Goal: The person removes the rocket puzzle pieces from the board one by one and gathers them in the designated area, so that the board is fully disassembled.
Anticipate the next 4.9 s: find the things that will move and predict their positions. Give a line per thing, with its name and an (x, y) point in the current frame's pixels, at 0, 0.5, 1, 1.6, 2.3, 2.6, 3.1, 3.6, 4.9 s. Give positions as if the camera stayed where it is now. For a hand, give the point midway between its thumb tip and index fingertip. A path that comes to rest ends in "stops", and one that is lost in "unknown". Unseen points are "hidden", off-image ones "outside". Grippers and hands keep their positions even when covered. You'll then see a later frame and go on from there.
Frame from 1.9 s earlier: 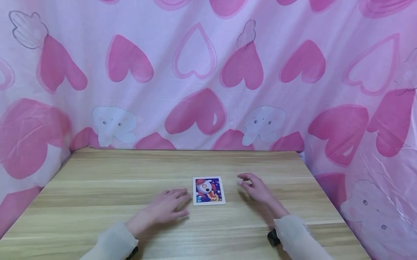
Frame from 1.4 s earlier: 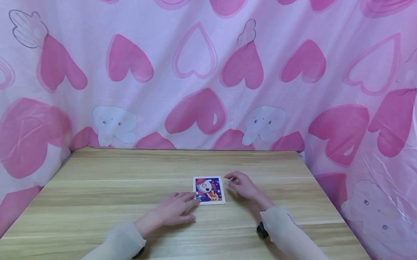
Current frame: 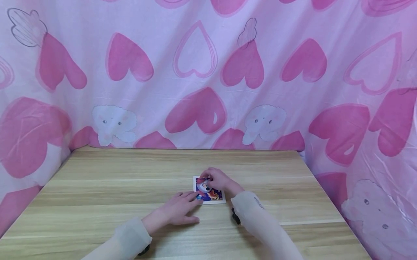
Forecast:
red corner puzzle piece: (200, 181) (201, 180) (200, 181) (201, 180) (201, 179) (202, 178) (212, 179) (222, 179) (229, 180)
right hand: (204, 182) (201, 184) (201, 183) (202, 182) (201, 178) (203, 177) (212, 178) (224, 180) (232, 179)

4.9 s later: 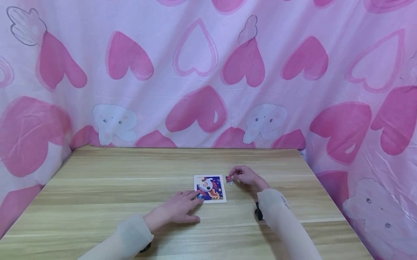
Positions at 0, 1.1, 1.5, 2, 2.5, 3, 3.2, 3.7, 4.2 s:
right hand: (232, 178) (212, 181) (207, 183) (207, 182) (207, 183) (207, 182) (207, 183) (207, 183) (208, 180)

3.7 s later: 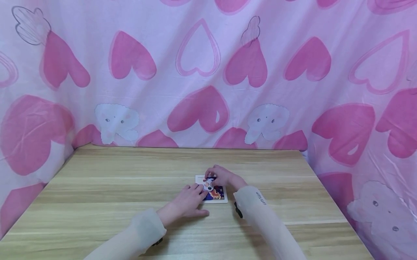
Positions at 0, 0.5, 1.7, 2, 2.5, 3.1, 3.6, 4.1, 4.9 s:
white and navy edge puzzle piece: (209, 180) (209, 179) (222, 179) (230, 179) (240, 179) (244, 180) stops
right hand: (208, 183) (210, 180) (226, 180) (232, 179) (244, 179) (248, 179) (249, 178) (241, 178) (221, 182)

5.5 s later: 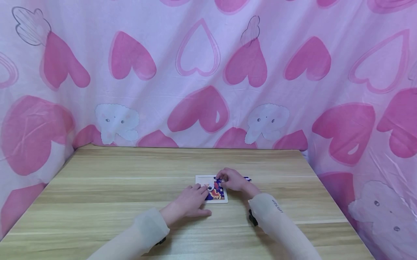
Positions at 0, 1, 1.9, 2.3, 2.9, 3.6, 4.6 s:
navy corner puzzle piece: (218, 181) (218, 181) (218, 180) (218, 180) (218, 179) (219, 179) (235, 178)
right hand: (219, 183) (219, 181) (218, 182) (218, 181) (219, 180) (220, 178) (236, 178)

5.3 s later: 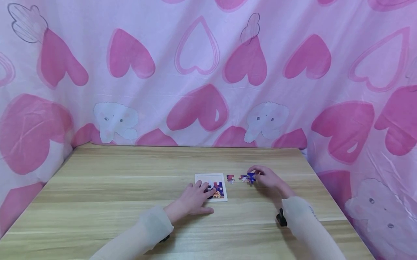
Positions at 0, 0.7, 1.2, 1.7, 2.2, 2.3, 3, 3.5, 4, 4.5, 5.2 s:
right hand: (254, 176) (261, 175) (262, 175) (255, 173) (236, 183) (233, 184) (226, 189) (226, 189) (226, 189) (226, 189) (213, 182)

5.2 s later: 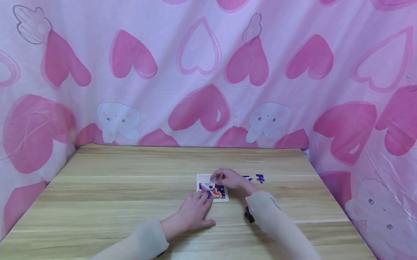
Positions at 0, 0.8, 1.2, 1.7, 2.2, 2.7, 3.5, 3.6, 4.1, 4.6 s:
white and purple puzzle piece: (204, 186) (204, 186) (204, 186) (204, 186) (204, 186) (204, 185) (211, 183) (215, 183) (228, 189) (235, 191)
right hand: (214, 182) (210, 185) (210, 185) (210, 184) (207, 184) (207, 184) (215, 182) (217, 182) (231, 187) (239, 190)

